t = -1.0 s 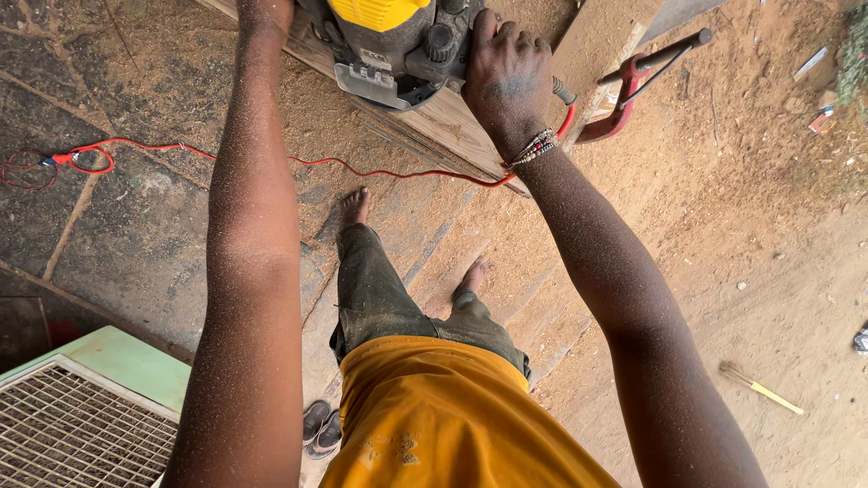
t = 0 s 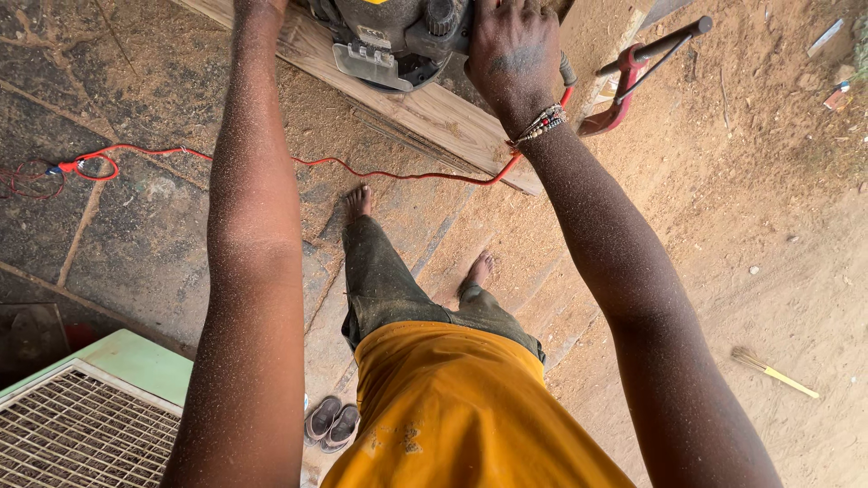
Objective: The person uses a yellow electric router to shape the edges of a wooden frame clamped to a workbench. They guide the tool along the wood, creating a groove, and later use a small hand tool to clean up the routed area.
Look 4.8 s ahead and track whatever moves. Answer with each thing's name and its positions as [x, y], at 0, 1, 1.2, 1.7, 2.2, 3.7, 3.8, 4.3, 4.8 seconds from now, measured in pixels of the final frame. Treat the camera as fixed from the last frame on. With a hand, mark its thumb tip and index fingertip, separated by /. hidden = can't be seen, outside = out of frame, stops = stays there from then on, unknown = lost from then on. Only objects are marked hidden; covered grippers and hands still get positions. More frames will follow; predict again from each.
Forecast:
yellow electric router: [387, 27] [516, 51] [511, 59] [503, 49] [532, 46] [567, 23] [569, 20] [578, 21] [585, 11]
right hand: [477, 48]/outside [583, 109]/[592, 78] [575, 117]/[580, 99] [553, 115]/[571, 94] [569, 122]/[589, 106] [593, 111]/[616, 95] [593, 111]/[618, 95] [602, 108]/[625, 94] [607, 101]/[626, 96]

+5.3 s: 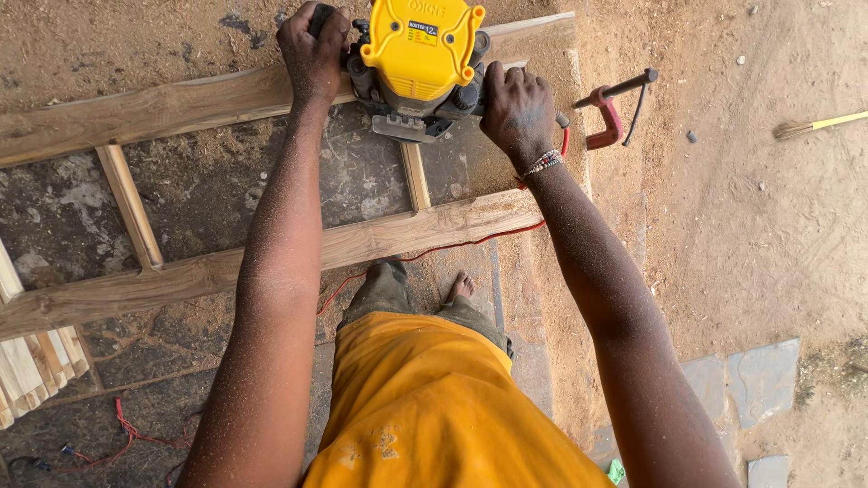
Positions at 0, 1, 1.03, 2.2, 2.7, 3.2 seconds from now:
yellow electric router: [418, 62] [423, 33] [425, 29] [448, 41] [459, 31] [483, 12]
left hand: [341, 14]/[340, 30] outside outside outside outside outside
right hand: [487, 98]/[500, 81] [506, 89]/[521, 69] [508, 87]/[523, 68] [491, 121]/[505, 118] [495, 117]/[509, 113] [508, 104]/[517, 106]

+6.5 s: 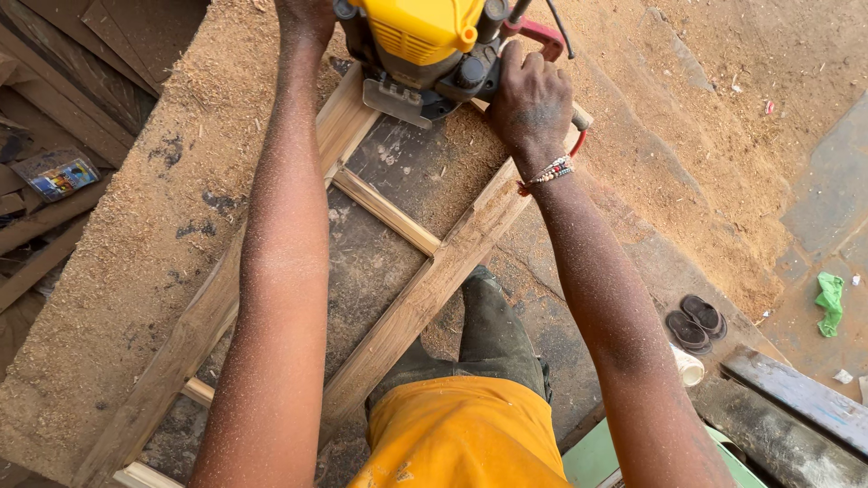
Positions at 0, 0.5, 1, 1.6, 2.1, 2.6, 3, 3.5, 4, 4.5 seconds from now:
yellow electric router: [420, 41] [407, 47] [394, 43] [342, 162] [380, 152] [401, 152] [400, 157] [403, 157] [408, 154] [384, 137]
right hand: [485, 78]/[516, 65] [501, 73]/[519, 30] [487, 90]/[513, 57] [479, 195]/[486, 188] [503, 187]/[513, 185] [523, 186]/[529, 168] [529, 178]/[534, 171] [529, 179]/[534, 161] [526, 177]/[532, 163] [512, 165]/[515, 140]

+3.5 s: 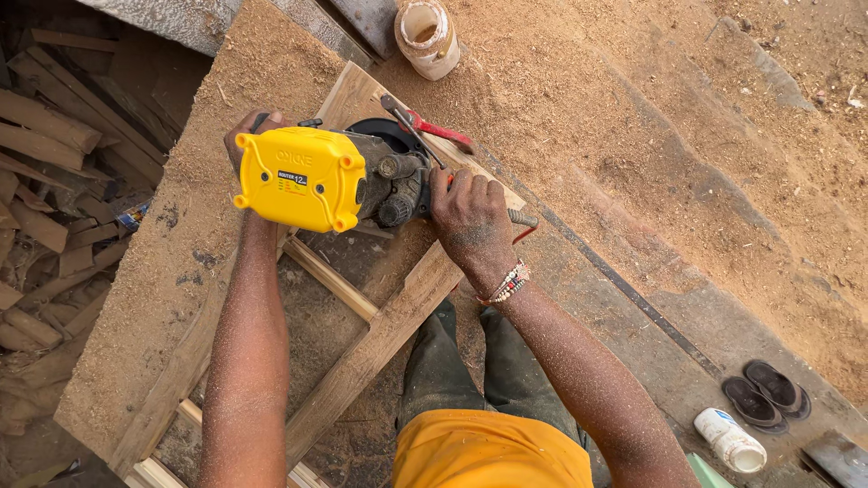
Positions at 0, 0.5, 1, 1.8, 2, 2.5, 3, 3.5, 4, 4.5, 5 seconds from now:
yellow electric router: [328, 176] [336, 173] [313, 159] [344, 164] [346, 163] [354, 165] [381, 153] [450, 154] [486, 152] [456, 162] [447, 167]
left hand: [272, 121]/[278, 143] [273, 116]/[279, 137] [247, 98]/[255, 122] [282, 106]/[286, 130] [285, 106]/[287, 129] [294, 109]/[295, 134] [314, 109]/[321, 126] [368, 121]/[374, 136] [381, 126]/[382, 141] [342, 131]/[349, 144] [340, 135]/[344, 143]
right hand: [450, 193]/[452, 176] [448, 192]/[451, 178] [433, 181]/[431, 156] [454, 182]/[458, 166] [456, 180]/[459, 173] [467, 183]/[467, 170] [486, 179]/[486, 165] [529, 184]/[524, 173] [553, 169]/[548, 141] [542, 164]/[544, 137] [538, 160]/[545, 134]

